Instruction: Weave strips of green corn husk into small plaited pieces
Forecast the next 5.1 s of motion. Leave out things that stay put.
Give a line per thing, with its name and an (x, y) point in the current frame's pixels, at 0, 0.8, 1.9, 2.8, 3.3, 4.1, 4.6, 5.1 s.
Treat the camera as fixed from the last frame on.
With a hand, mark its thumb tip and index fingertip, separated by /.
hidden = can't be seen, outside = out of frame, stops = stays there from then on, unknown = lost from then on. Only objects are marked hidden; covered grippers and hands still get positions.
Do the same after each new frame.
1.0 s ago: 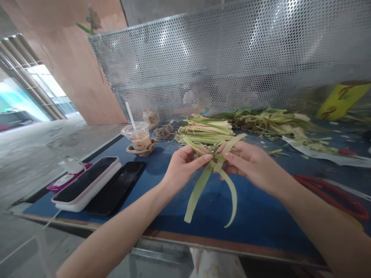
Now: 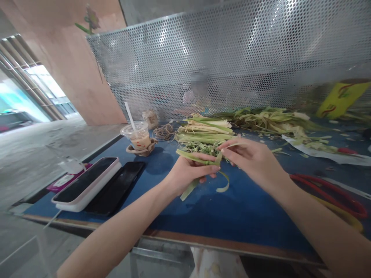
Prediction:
green corn husk plait: (217, 162) (207, 163) (212, 159) (211, 164) (213, 160) (212, 158) (214, 158) (216, 159)
left hand: (221, 167)/(219, 161) (206, 153)/(206, 154) (216, 160)/(213, 161) (218, 175)/(191, 138) (213, 158)/(211, 142) (207, 151)/(209, 142) (219, 169)/(216, 150) (221, 161)/(221, 163)
right hand: (221, 153)/(218, 151) (220, 169)/(221, 180) (223, 164)/(227, 176) (215, 170)/(207, 163) (212, 165)/(212, 163) (213, 159)/(213, 162) (218, 152)/(212, 151) (218, 151)/(208, 148)

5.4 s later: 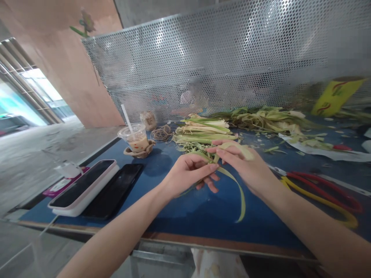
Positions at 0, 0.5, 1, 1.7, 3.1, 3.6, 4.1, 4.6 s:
left hand: (220, 167)/(218, 171) (215, 166)/(210, 163) (211, 159)/(206, 164) (218, 169)/(207, 142) (215, 163)/(217, 150) (202, 151)/(208, 162) (214, 163)/(214, 158) (213, 162)/(210, 166)
right hand: (216, 150)/(209, 151) (211, 162)/(213, 163) (218, 164)/(222, 170) (208, 171)/(205, 163) (215, 153)/(211, 157) (209, 162)/(212, 166) (212, 159)/(209, 149) (214, 168)/(219, 170)

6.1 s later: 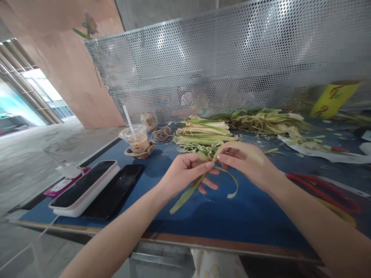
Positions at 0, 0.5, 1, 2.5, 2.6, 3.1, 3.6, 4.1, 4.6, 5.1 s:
green corn husk plait: (212, 162) (214, 164) (211, 163) (208, 159) (209, 158) (213, 162) (209, 160) (201, 159) (209, 156) (210, 156)
left hand: (216, 164)/(216, 167) (218, 168)/(218, 168) (218, 174)/(212, 158) (216, 162)/(219, 163) (215, 161)/(219, 164) (217, 164)/(219, 170) (212, 160)/(212, 166) (205, 156)/(207, 155) (208, 157)/(209, 155) (208, 159)/(205, 155)
right hand: (216, 157)/(217, 159) (216, 154)/(223, 161) (211, 162)/(215, 160) (213, 159)/(208, 159) (214, 159)/(210, 158) (215, 155)/(213, 159) (214, 159)/(220, 168) (216, 163)/(208, 149) (218, 154)/(212, 153) (214, 155)/(213, 167)

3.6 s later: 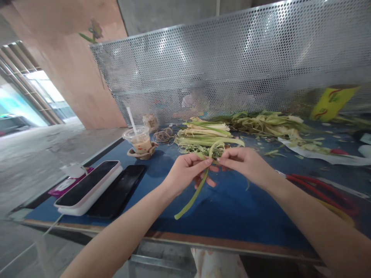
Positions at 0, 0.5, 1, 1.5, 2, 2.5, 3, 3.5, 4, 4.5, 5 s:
green corn husk plait: (211, 160) (204, 160) (211, 156) (213, 156) (210, 163) (210, 163) (209, 162) (210, 161) (214, 176) (210, 182) (214, 177)
left hand: (214, 160)/(214, 166) (208, 157)/(209, 156) (211, 158)/(211, 155) (211, 160)/(208, 156) (213, 167)/(211, 165) (214, 175)/(212, 175) (215, 168)/(212, 171) (214, 167)/(210, 169) (217, 184)/(211, 183) (219, 185)/(215, 185) (224, 184)/(219, 187)
right hand: (217, 160)/(222, 168) (218, 163)/(211, 150) (220, 155)/(214, 154) (216, 155)/(215, 167) (221, 167)/(218, 171) (215, 167)/(219, 166) (220, 163)/(218, 156) (244, 178)/(217, 154) (225, 182)/(216, 179) (219, 181)/(216, 185) (214, 175)/(221, 170)

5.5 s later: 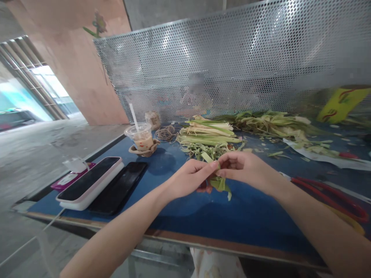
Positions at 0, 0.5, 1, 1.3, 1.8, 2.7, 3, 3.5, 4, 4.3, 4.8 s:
green corn husk plait: (218, 179) (221, 175) (215, 171) (216, 173) (217, 176) (212, 173) (212, 170) (208, 157) (207, 152) (208, 154) (214, 160)
left hand: (221, 165)/(218, 187) (222, 166)/(228, 182) (215, 160)/(220, 178) (214, 160)/(217, 178) (215, 166)/(201, 181) (212, 165)/(201, 182) (207, 158)/(203, 173) (202, 149)/(210, 154) (188, 138)/(196, 147) (211, 156)/(207, 145) (221, 169)/(218, 165)
right hand: (216, 174)/(217, 168) (229, 156)/(227, 155) (225, 166)/(214, 165) (223, 166)/(216, 168) (216, 178)/(217, 183) (217, 179)/(215, 186) (212, 185)/(206, 179) (210, 170)/(214, 178) (225, 165)/(232, 176) (223, 168)/(230, 178) (227, 154)/(234, 166)

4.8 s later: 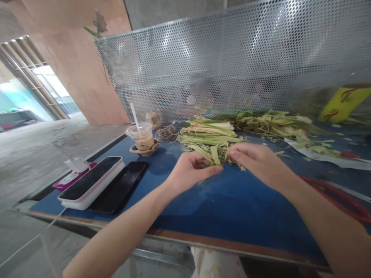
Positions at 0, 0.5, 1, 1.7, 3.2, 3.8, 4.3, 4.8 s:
green corn husk plait: (216, 160) (221, 169) (215, 164) (219, 163) (220, 159) (221, 161) (223, 166) (222, 165)
left hand: (222, 168)/(219, 165) (225, 169)/(224, 179) (223, 167)/(220, 167) (222, 170)/(223, 170) (223, 166)/(216, 146) (225, 166)/(225, 160) (230, 175)/(229, 176) (231, 175)/(228, 172)
right hand: (228, 154)/(235, 165) (221, 159)/(222, 160) (220, 173)/(216, 167) (230, 171)/(222, 162) (223, 154)/(220, 159) (222, 152)/(211, 159) (223, 157)/(219, 156) (223, 156)/(220, 158)

